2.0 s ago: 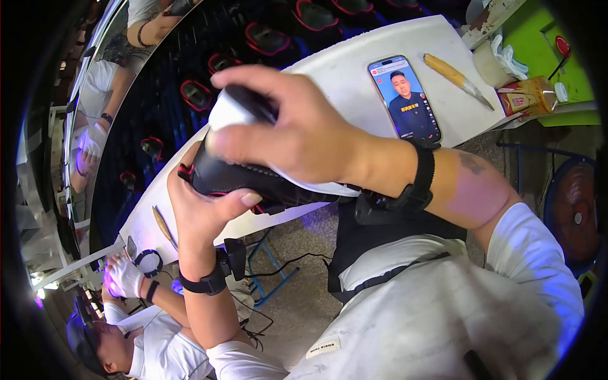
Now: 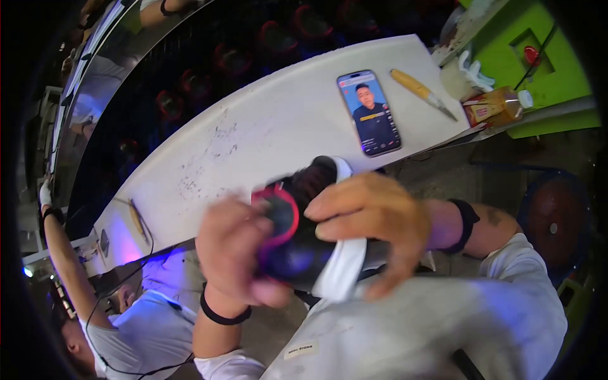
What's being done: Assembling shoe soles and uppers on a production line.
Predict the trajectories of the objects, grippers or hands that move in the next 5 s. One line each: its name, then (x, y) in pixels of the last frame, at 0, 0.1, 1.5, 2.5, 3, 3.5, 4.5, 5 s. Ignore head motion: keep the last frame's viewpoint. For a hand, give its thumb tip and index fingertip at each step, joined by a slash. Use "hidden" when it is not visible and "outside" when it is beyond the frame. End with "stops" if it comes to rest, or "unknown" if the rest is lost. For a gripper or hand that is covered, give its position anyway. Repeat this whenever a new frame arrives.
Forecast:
black sneaker with pink trim: (304, 228) (269, 211) hidden hidden hidden hidden hidden hidden
white and black shoe sole: (344, 252) (292, 246) hidden hidden hidden hidden hidden hidden
black sneaker upper with pink laces: hidden hidden (167, 118) (205, 161) (316, 183) (325, 212) (348, 192) (360, 169)
white and black shoe sole: hidden hidden hidden (339, 194) (338, 235) (357, 267) (377, 248) (380, 209)
left hand: (291, 285)/(255, 210) (212, 262)/(210, 198) (184, 91)/(177, 90) (263, 174)/(243, 152) (291, 235)/(258, 199) (349, 277)/(309, 268) (385, 252)/(346, 250) (397, 225)/(364, 141)
right hand: (360, 280)/(318, 210) (321, 232)/(289, 159) outside (362, 206)/(362, 179) (346, 267)/(354, 227) (366, 288)/(384, 239) (421, 222)/(368, 195) (423, 190)/(386, 168)

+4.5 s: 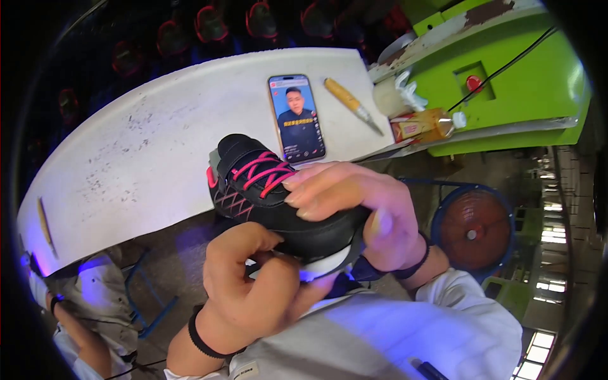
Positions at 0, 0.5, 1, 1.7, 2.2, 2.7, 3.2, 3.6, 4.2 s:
black sneaker upper with pink laces: (280, 199) (294, 173) (211, 251) (220, 232) (182, 209) (181, 109) (155, 111) (114, 101) (292, 249)
white and black shoe sole: (318, 264) (317, 221) (235, 287) (225, 289) (181, 280) (234, 122) (176, 131) (144, 124) (267, 155)
left hand: (319, 268)/(277, 269) (330, 239)/(301, 143) (257, 348)/(170, 288) (238, 321)/(176, 288) (169, 290)/(132, 243) (204, 207)/(129, 107) (155, 170)/(122, 114) (168, 186)/(120, 120) (255, 229)/(197, 177)
right hand: (381, 232)/(308, 204) (374, 197)/(325, 175) (254, 293)/(252, 243) (241, 272)/(246, 244) (186, 270)/(169, 245) (252, 53)/(209, 49) (103, 95)/(140, 77) (121, 69)/(127, 80) (411, 222)/(249, 35)

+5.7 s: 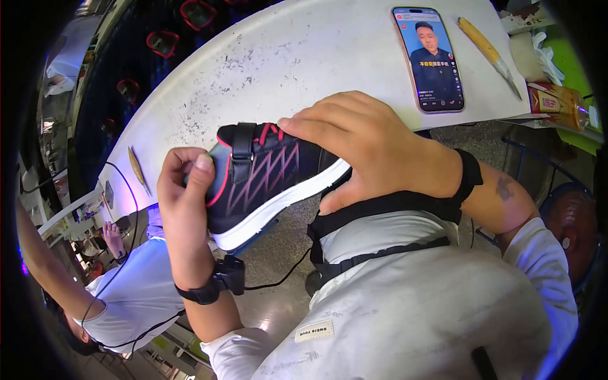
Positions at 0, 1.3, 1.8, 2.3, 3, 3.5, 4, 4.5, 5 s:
black sneaker upper with pink laces: (271, 171) (252, 166) (174, 5) (174, 5) hidden hidden hidden hidden hidden
black sneaker upper with pink laces: hidden hidden (172, 18) (156, 50) (215, 126) (364, 210) (407, 208) (380, 240) (396, 186)
white and black shoe sole: hidden hidden hidden hidden (483, 139) (394, 221) (403, 235) (392, 272) (426, 265)
left hand: (207, 158)/(206, 159) (192, 165)/(197, 149) (186, 31)/(183, 36) (167, 39)/(163, 41) (289, 160)/(269, 123) (382, 183)/(345, 98) (392, 250)/(337, 232) (378, 276)/(328, 270) (423, 252)/(378, 260)
right hand: (329, 202)/(292, 128) (315, 186)/(279, 101) unknown

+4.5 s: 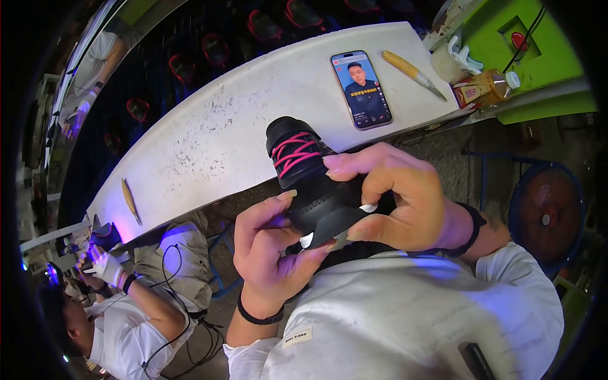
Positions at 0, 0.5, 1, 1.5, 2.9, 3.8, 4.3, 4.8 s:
black sneaker upper with pink laces: (309, 176) (312, 146) (342, 117) (329, 111) (251, 173) (230, 91) (215, 99) (222, 92)
white and black shoe sole: (337, 223) (356, 206) (371, 144) (355, 136) (263, 214) (275, 87) (252, 98) (256, 93)
left hand: (332, 239)/(292, 236) (361, 211)/(323, 215) (356, 166)/(331, 150) (347, 157)/(328, 135) (255, 247)/(209, 214) (260, 113)/(222, 72) (223, 132)/(214, 98) (255, 124)/(227, 92)
right hand: (351, 240)/(371, 200) (367, 178)/(331, 154) (417, 83)/(393, 92) (452, 71)/(383, 63) (280, 203)/(282, 177) (273, 20)/(245, 58) (207, 67)/(210, 46) (213, 53)/(205, 51)

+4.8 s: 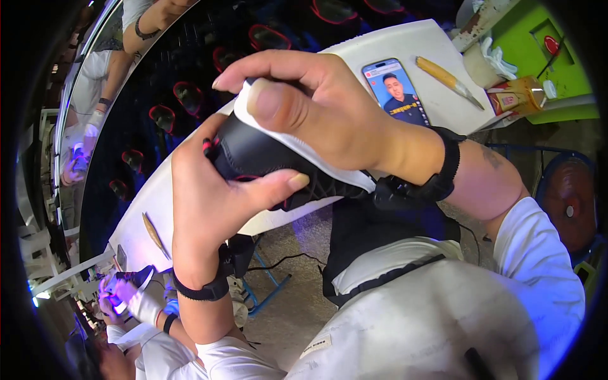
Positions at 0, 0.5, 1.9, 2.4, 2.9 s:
black sneaker upper with pink laces: (261, 157) (370, 232) (353, 251) (270, 209) hidden
white and black shoe sole: (299, 142) (398, 200) (389, 258) (289, 235) hidden
left hand: (300, 178)/(256, 133) (382, 243)/(327, 195) (391, 301)/(335, 241) (265, 242)/(238, 230) (198, 131)/(198, 128)
right hand: (241, 108)/(222, 88) (477, 267)/(344, 95) (426, 327)/(346, 274) (307, 220)/(273, 177) unknown

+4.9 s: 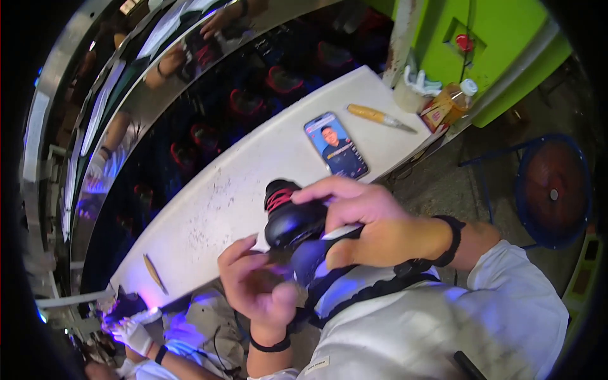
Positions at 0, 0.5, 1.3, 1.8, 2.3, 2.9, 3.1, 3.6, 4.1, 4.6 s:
black sneaker upper with pink laces: (293, 217) (302, 242) (324, 225) (335, 188) (326, 180) (282, 263) (286, 259) (271, 252) (255, 255) (256, 191)
white and black shoe sole: (318, 255) (334, 278) (351, 266) (358, 213) (352, 195) (304, 291) (309, 295) (291, 278) (269, 279) (302, 191)
left hand: (303, 278)/(269, 252) (335, 291)/(298, 288) (357, 270)/(325, 273) (354, 229)/(330, 220) (353, 210)/(330, 197) (311, 325)/(256, 296) (317, 326)/(256, 297) (294, 296)/(257, 272) (265, 295)/(226, 265) (273, 254)/(223, 203)
right hand: (324, 274)/(334, 244) (343, 296)/(356, 254) (363, 259)/(334, 215) (389, 143)/(359, 166) (358, 169)/(359, 141) (314, 284)/(315, 259) (314, 293)/(317, 271) (306, 272)/(305, 248) (283, 278)/(273, 256) (295, 131)/(268, 128)

